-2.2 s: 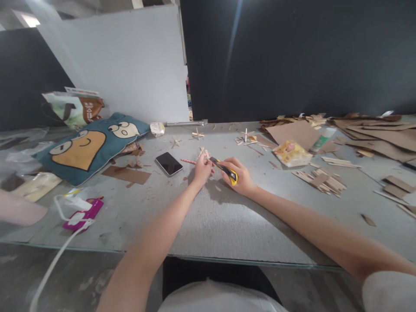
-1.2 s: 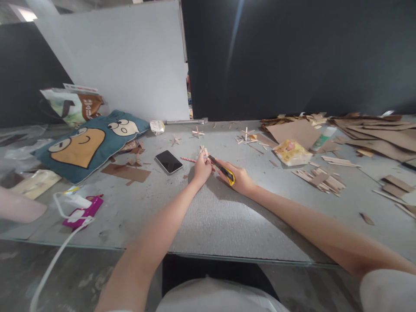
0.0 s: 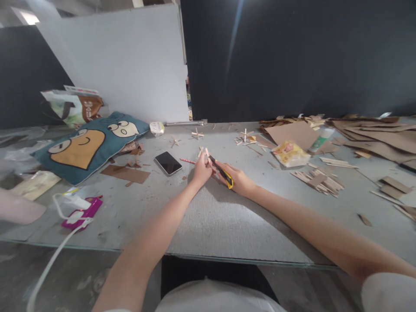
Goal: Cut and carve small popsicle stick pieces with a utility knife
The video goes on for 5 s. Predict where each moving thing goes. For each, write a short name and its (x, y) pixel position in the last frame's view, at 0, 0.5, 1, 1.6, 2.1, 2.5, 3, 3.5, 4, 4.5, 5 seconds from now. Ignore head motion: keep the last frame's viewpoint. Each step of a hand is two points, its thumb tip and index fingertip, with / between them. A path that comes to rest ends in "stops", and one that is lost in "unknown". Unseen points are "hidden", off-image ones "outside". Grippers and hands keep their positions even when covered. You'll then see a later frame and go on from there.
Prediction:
yellow and black utility knife: (222, 172) (222, 173) (221, 173) (221, 173) (221, 173) (222, 174) (221, 173) (222, 175) (223, 174) (221, 174) (231, 162)
right hand: (219, 176)/(213, 163) (219, 177)/(212, 163) (218, 177)/(211, 163) (217, 177)/(211, 165) (218, 176)/(211, 165) (218, 176)/(212, 164) (218, 176)/(212, 165) (218, 177)/(212, 166) (219, 176)/(212, 165) (216, 177)/(209, 170) (230, 159)/(220, 159)

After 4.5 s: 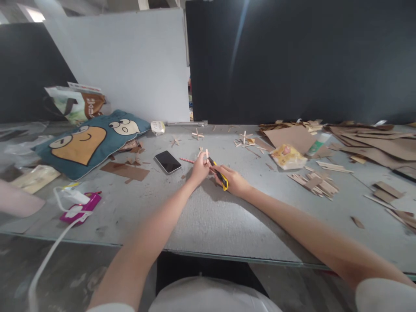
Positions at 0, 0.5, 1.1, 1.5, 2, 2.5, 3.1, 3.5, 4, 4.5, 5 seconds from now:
yellow and black utility knife: (219, 174) (230, 162) (231, 168) (226, 169) (223, 171) (223, 172) (223, 171) (223, 172) (220, 172) (219, 176) (217, 176)
right hand: (215, 177)/(208, 170) (228, 159)/(219, 160) (225, 165)/(220, 164) (219, 169)/(216, 164) (219, 173)/(214, 165) (219, 173)/(214, 165) (219, 172)/(213, 163) (218, 173)/(213, 163) (216, 175)/(211, 163) (215, 177)/(209, 166) (214, 177)/(207, 166)

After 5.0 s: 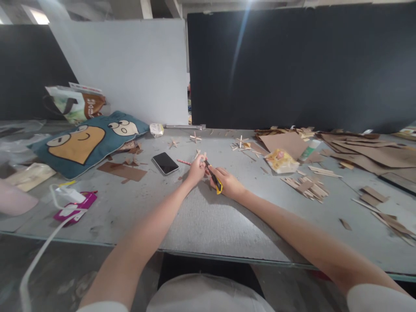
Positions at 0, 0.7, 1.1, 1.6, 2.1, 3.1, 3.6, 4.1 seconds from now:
yellow and black utility knife: (214, 178) (212, 178) (212, 178) (212, 177) (212, 177) (214, 174) (227, 167) (216, 173)
right hand: (211, 179)/(204, 168) (209, 179)/(203, 170) (209, 180)/(203, 170) (208, 179)/(202, 169) (208, 178)/(202, 168) (208, 175)/(204, 166) (220, 164)/(214, 160) (212, 174)/(207, 163)

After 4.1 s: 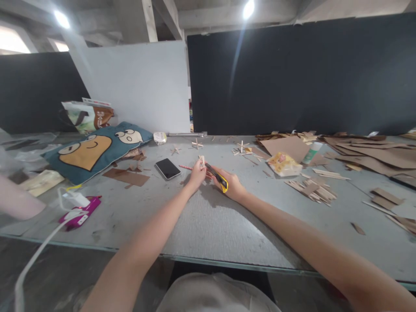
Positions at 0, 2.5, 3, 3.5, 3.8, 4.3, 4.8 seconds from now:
right hand: (214, 178)/(208, 167) (212, 181)/(206, 170) (211, 182)/(204, 172) (212, 184)/(210, 181) (216, 185)/(212, 182) (220, 181)/(212, 173) (217, 178)/(210, 176)

